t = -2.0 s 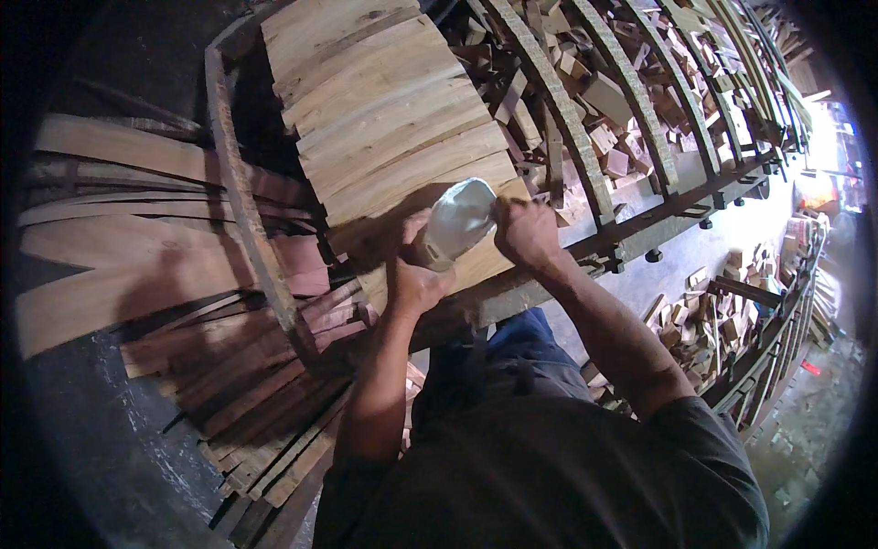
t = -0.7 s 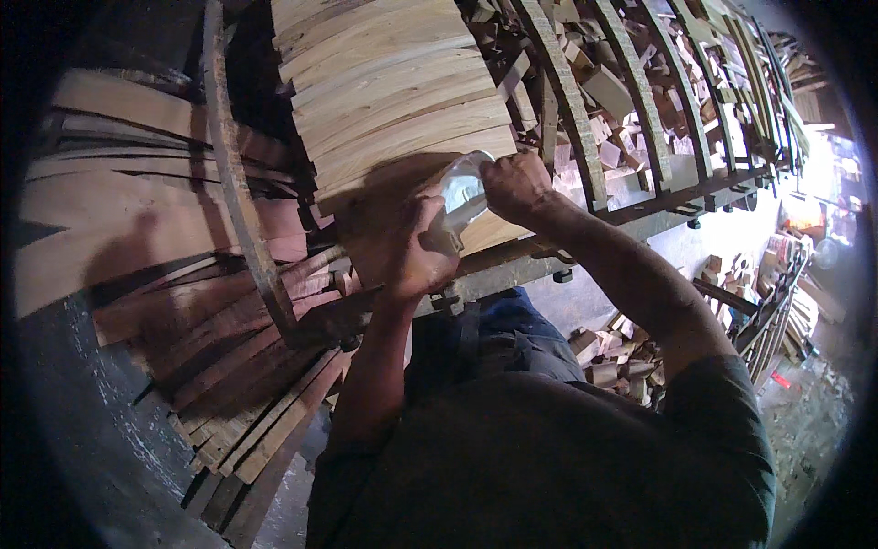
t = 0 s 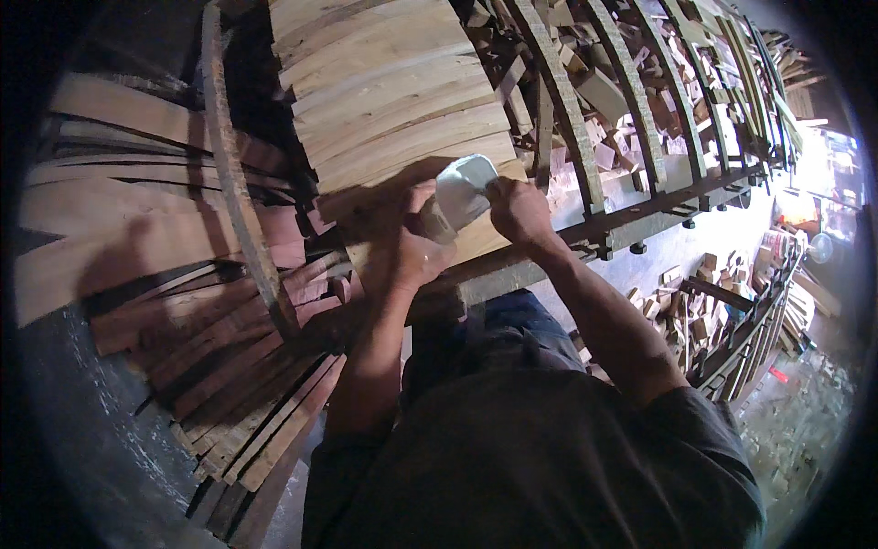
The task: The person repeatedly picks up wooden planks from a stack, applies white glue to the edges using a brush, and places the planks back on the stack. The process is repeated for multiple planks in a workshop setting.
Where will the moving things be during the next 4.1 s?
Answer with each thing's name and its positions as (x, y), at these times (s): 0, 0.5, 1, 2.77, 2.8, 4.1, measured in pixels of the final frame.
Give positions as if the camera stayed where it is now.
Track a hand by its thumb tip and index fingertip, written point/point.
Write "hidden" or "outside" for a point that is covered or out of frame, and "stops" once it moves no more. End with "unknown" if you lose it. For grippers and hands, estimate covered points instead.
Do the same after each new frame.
glue brush: (483, 194) (458, 208) (485, 189) (476, 192) (477, 191) (470, 217)
left hand: (450, 228)/(438, 188) (446, 232)/(437, 185) (446, 232)/(434, 188) (442, 230)/(429, 183) (442, 229)/(429, 182) (436, 240)/(419, 182)
right hand: (491, 196)/(493, 196) (464, 225)/(455, 212) (500, 197)/(496, 189) (489, 209)/(484, 193) (497, 206)/(492, 188) (513, 241)/(520, 214)

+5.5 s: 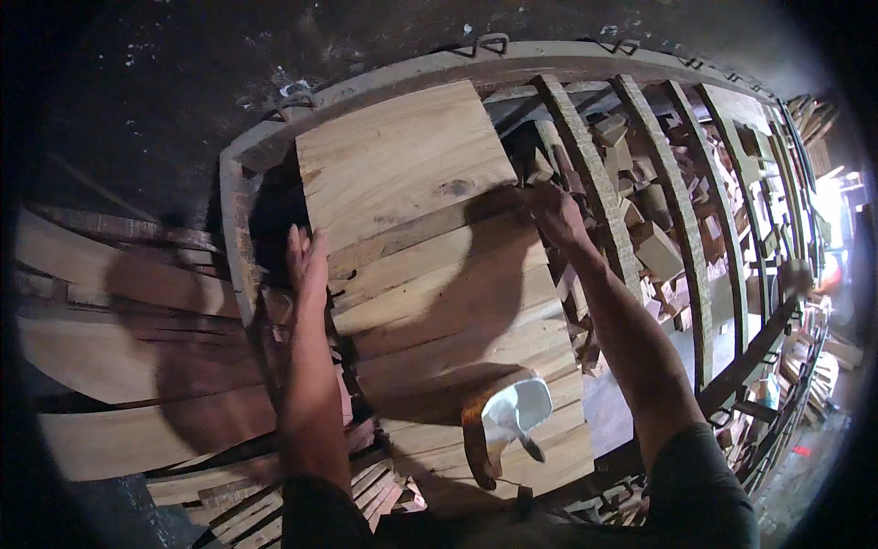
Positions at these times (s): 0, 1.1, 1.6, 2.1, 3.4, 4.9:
pale wooden plank: (418, 224) (409, 209) (405, 214) (407, 214) (411, 252) (450, 310)
left hand: (317, 229)/(297, 224) (325, 218)/(297, 207) (327, 216)/(302, 212) (321, 218)/(301, 213) (309, 276)/(291, 263) (379, 398)/(365, 386)
right hand: (528, 207)/(531, 192) (501, 169)/(497, 164) (498, 173)/(499, 160) (497, 177)/(498, 168) (523, 209)/(522, 211) (575, 388)/(571, 377)

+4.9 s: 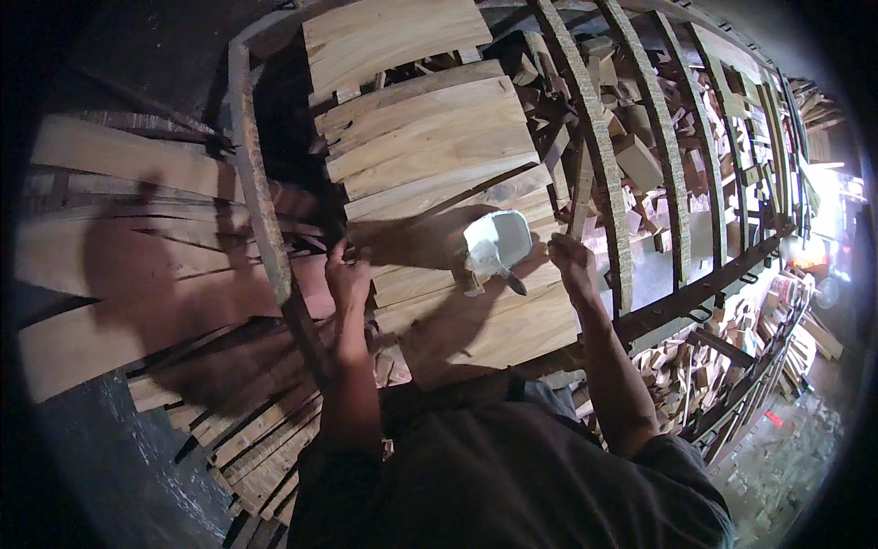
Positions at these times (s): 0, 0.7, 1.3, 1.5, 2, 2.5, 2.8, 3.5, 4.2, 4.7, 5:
glue brush: (508, 276) (508, 276) (508, 276) (514, 276) (503, 273) (521, 268) (528, 266) (542, 265) (505, 471) (518, 421) (535, 374)
pale wooden plank: (436, 165) (437, 167) (411, 162) (376, 172) (318, 320) (431, 414) (443, 405) (466, 394) (456, 416) (465, 407) (475, 401)
left hand: (363, 250)/(350, 241) (352, 198)/(351, 196) (307, 221)/(302, 197) (285, 271)/(277, 246) (257, 400)/(253, 380) (392, 463)/(387, 460) (413, 464)/(403, 458) (432, 441)/(420, 433) (438, 436)/(425, 427) (439, 437)/(422, 426) (440, 442)/(425, 434)
right hand: (556, 247)/(552, 241) (531, 145)/(529, 143) (545, 161)/(550, 137) (519, 274)/(524, 251) (502, 267)/(511, 259) (525, 243)/(530, 236) (535, 235)/(534, 228) (563, 225)/(563, 217) (523, 411)/(527, 416) (536, 365)/(538, 368) (551, 323)/(553, 329)

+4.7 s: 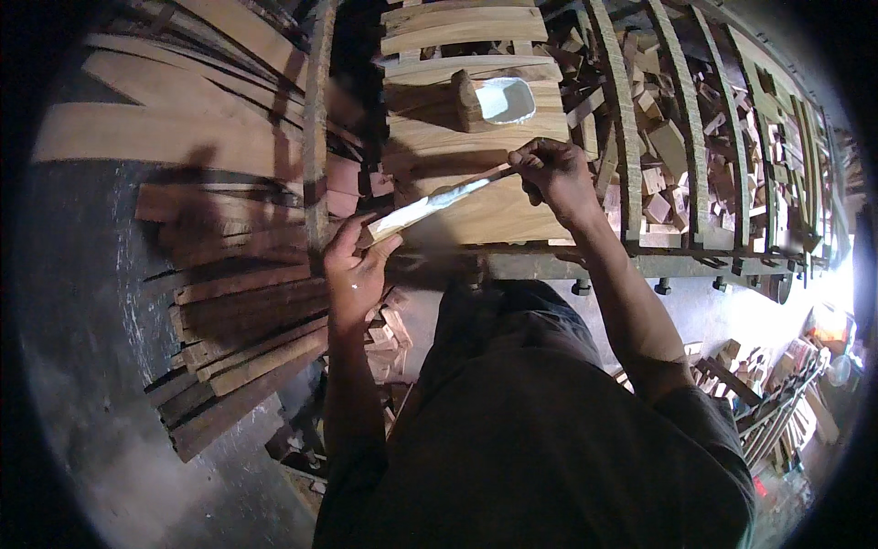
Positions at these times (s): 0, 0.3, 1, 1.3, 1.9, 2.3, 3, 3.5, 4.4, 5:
glue brush: (477, 184) (508, 173) (549, 157) (554, 160) (513, 171) (410, 208) (529, 100) (532, 109) stops
pale wooden plank: (432, 205) (445, 198) (461, 194) (463, 190) (454, 190) (448, 188) (439, 182) (408, 15) outside (466, 6)
left hand: (394, 236)/(381, 214) (393, 239)/(380, 219) (382, 241)/(371, 225) (383, 242)/(372, 223) (389, 231)/(378, 217) (398, 229)/(384, 212) (375, 226)/(360, 210) (286, 61)/(285, 46) (399, 1)/(397, 6) (403, 16)/(391, 26)
right hand: (511, 157)/(515, 169) (537, 150)/(541, 164) (576, 150)/(578, 151) (574, 156)/(574, 160) (539, 171)/(540, 174) (460, 183)/(453, 183) (560, 95)/(554, 100) (549, 47)/(550, 32) (538, 7)/(542, 13) (539, 14)/(543, 22)

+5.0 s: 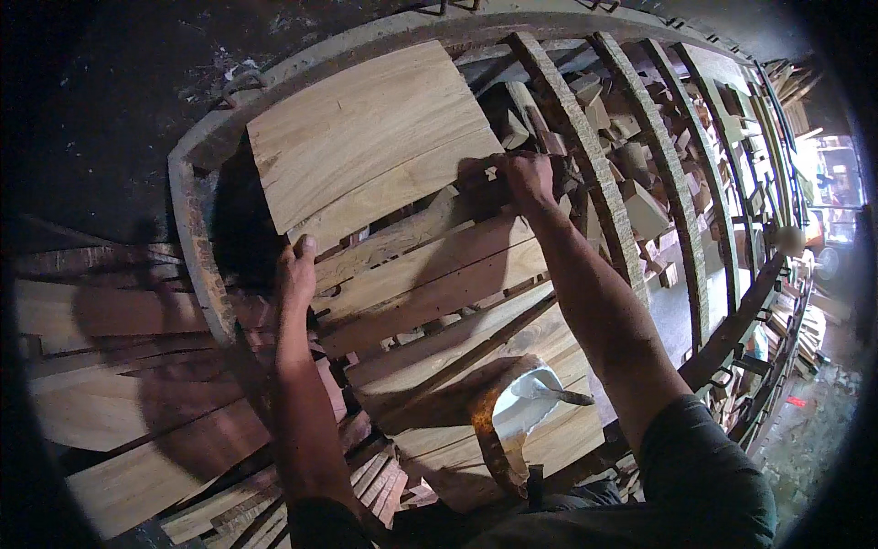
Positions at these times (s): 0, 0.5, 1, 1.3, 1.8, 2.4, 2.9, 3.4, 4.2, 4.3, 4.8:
dark streaked wooden plank: (405, 236) (405, 236) (405, 236) (405, 236) (405, 236) (391, 232) (428, 433) outside (512, 526) (502, 504) (503, 465)
left hand: (309, 236)/(297, 242) (305, 237)/(298, 240) (309, 237)/(301, 241) (307, 238)/(296, 244) (304, 244)/(290, 249) (286, 284)/(265, 272) (313, 476)/(287, 474) outside outside (412, 541)/(391, 518) (431, 489)/(421, 477)
right hand: (497, 157)/(501, 163) (501, 161)/(502, 159) (500, 162)/(502, 160) (499, 161)/(498, 159) (494, 157)/(494, 160) (513, 187)/(509, 169) (586, 306)/(583, 248) (667, 381)/(659, 355) (598, 420)/(597, 423) (593, 420)/(592, 414) (589, 416)/(589, 404)

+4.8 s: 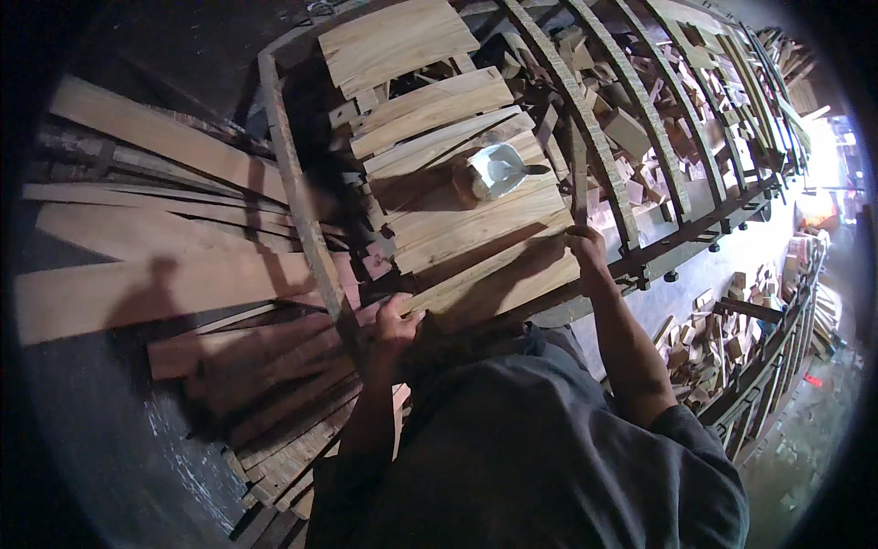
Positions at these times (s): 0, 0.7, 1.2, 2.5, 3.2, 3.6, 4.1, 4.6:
left hand: (420, 314)/(412, 300) (417, 308)/(414, 295) (392, 267)/(388, 260) (364, 160)/(357, 156) (347, 137)/(346, 123) (358, 135)/(351, 120) (369, 153)/(355, 150) (354, 152)/(336, 131)
right hand: (569, 237)/(569, 230) (546, 194)/(551, 177) (531, 191)/(538, 179) (520, 111)/(523, 110) (505, 90)/(503, 69) (511, 85)/(510, 67) (516, 95)/(512, 101) (539, 89)/(531, 74)

